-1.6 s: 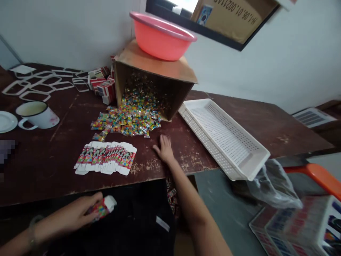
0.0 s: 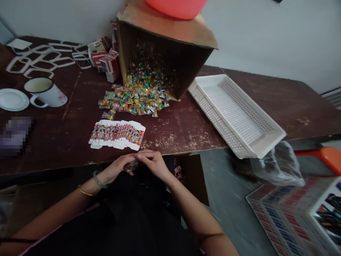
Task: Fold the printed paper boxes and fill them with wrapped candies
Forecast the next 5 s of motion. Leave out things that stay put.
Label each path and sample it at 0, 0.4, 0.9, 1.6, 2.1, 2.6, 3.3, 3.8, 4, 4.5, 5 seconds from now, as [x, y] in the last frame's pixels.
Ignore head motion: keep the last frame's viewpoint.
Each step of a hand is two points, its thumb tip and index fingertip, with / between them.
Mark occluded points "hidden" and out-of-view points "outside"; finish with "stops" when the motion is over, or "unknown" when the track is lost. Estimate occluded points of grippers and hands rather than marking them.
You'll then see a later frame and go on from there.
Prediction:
colorful printed paper box: [137, 137] [137, 137] [137, 137] [137, 136] [132, 158] [132, 170] [133, 186] [125, 194] [126, 194] [126, 190] [111, 187]
left hand: [135, 157]/[142, 156] [136, 163]/[141, 158] [134, 157]/[139, 165] [121, 145]/[125, 142] [136, 154]/[139, 155] [144, 172]/[141, 173] [132, 185]/[136, 178] [127, 183]/[133, 171] [127, 190]/[134, 175] [125, 190]/[136, 174] [110, 195]/[117, 189]
right hand: [138, 157]/[134, 156] [137, 158]/[136, 156] [137, 167]/[134, 160] [135, 160]/[135, 143] [136, 169]/[134, 160] [137, 166]/[138, 167] [139, 180]/[136, 175] [128, 183]/[123, 184] [128, 181]/[125, 181] [130, 179]/[125, 180] [150, 120]/[149, 114]

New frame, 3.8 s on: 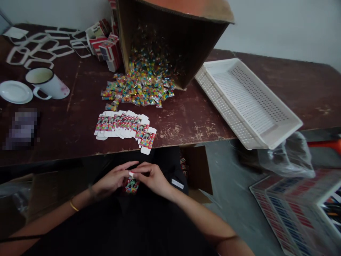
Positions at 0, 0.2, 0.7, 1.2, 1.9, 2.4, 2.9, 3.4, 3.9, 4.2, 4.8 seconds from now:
colorful printed paper box: [132, 183] [133, 183] [132, 179] [117, 176] [145, 150] [137, 153] [137, 155] [133, 160] hidden hidden hidden
colorful printed paper box: [148, 140] [148, 140] [148, 140] [148, 140] [148, 140] [148, 140] [148, 140] [148, 140] [148, 140] [149, 134] [144, 163]
small wrapped candy: [159, 105] [159, 105] [159, 105] [158, 100] [151, 140] hidden hidden hidden hidden hidden hidden
left hand: [133, 172]/[139, 162] [133, 179]/[140, 165] [132, 180]/[141, 165] [118, 184]/[124, 179] [148, 159]/[149, 150] [136, 141]/[145, 151] [139, 147]/[145, 150] [138, 158]/[142, 159] [136, 141]/[138, 142] [135, 141]/[140, 144] [148, 167]/[146, 165]
right hand: [134, 173]/[130, 174] [134, 171]/[131, 171] [136, 170]/[131, 170] [154, 111]/[153, 105] [152, 138]/[152, 140] [152, 144]/[149, 143] [145, 150]/[139, 146] [141, 157]/[134, 152] [167, 155]/[167, 144] [146, 151]/[140, 147] [143, 162]/[144, 161]

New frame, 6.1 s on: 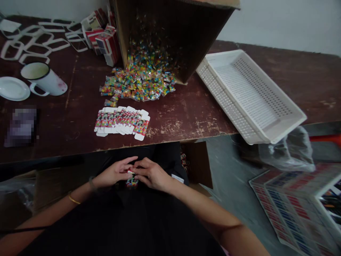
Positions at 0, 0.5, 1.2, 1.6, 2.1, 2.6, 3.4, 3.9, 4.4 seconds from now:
colorful printed paper box: [132, 180] [124, 174] [137, 145] [133, 152] [135, 151] [149, 157] hidden hidden hidden
colorful printed paper box: [141, 127] [141, 127] [141, 127] [141, 127] [141, 127] [141, 127] [136, 148] [144, 163] [138, 169]
left hand: [133, 177]/[138, 158] [127, 177]/[138, 160] [142, 147]/[143, 138] [133, 138]/[142, 148] [139, 142]/[145, 146] [147, 154]/[153, 149] [143, 145]/[144, 144] [150, 168]/[147, 166] [138, 164]/[135, 157]
right hand: [135, 177]/[128, 171] [141, 135]/[137, 134] [152, 142]/[151, 133] [143, 143]/[137, 140] [143, 142]/[137, 140] [159, 152]/[155, 148] [139, 159]/[136, 152] [145, 162]/[144, 162] [149, 158]/[148, 161]

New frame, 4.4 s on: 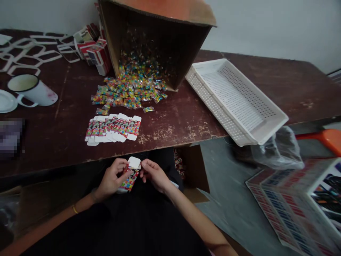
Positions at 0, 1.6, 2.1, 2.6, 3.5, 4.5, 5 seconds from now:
colorful printed paper box: [130, 177] [103, 183] [96, 186] [99, 193] [118, 159] [120, 153] [126, 159]
small wrapped candy: [149, 109] [149, 109] [148, 113] [149, 126] hidden hidden hidden
left hand: [131, 172]/[127, 165] [110, 190]/[119, 173] [103, 181]/[112, 164] [99, 200]/[104, 194] [121, 144]/[129, 157] [124, 153]/[130, 149] [135, 155]/[141, 154]
right hand: [141, 165]/[141, 168] [116, 193]/[115, 192] [152, 120]/[151, 112] [146, 144]/[148, 129] [127, 150]/[122, 151] [126, 145]/[121, 143] [134, 154]/[130, 147]

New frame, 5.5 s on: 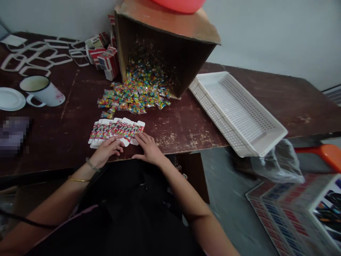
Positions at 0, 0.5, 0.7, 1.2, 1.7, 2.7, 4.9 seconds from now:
colorful printed paper box: [137, 132] [136, 150] [129, 160] [127, 173] [131, 178] [126, 178] [105, 178]
colorful printed paper box: hidden [142, 144] [142, 145] [136, 149] stops
left hand: [122, 142]/[123, 138] [129, 148]/[137, 159] [136, 162]/[137, 161] [137, 173]/[136, 170] [130, 178]/[132, 169] unknown
right hand: [136, 158]/[136, 140] [145, 162]/[138, 158] [132, 167]/[130, 157] [133, 170]/[133, 169] [137, 171]/[134, 169] [126, 175]/[123, 174] [155, 127]/[158, 117]

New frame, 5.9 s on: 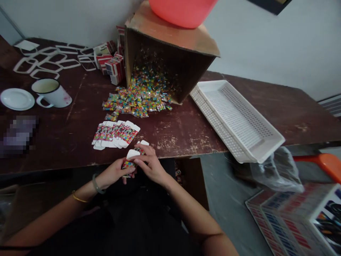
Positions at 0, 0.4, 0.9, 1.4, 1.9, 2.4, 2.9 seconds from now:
colorful printed paper box: [129, 165] [132, 162] [130, 167] [136, 172] hidden hidden hidden
colorful printed paper box: [141, 149] [141, 149] [141, 149] [141, 149] [139, 147] [128, 157] [130, 166]
left hand: [136, 167]/[137, 164] [134, 160]/[139, 159] [132, 163]/[138, 160] [141, 165]/[146, 165] [122, 152]/[123, 160] [134, 158]/[135, 154] [136, 169]/[137, 168]
right hand: [136, 159]/[131, 158] [131, 162]/[128, 160] [135, 158]/[130, 154] [144, 165]/[141, 160] [134, 163]/[131, 157] [129, 170]/[129, 168] [131, 166]/[132, 163]

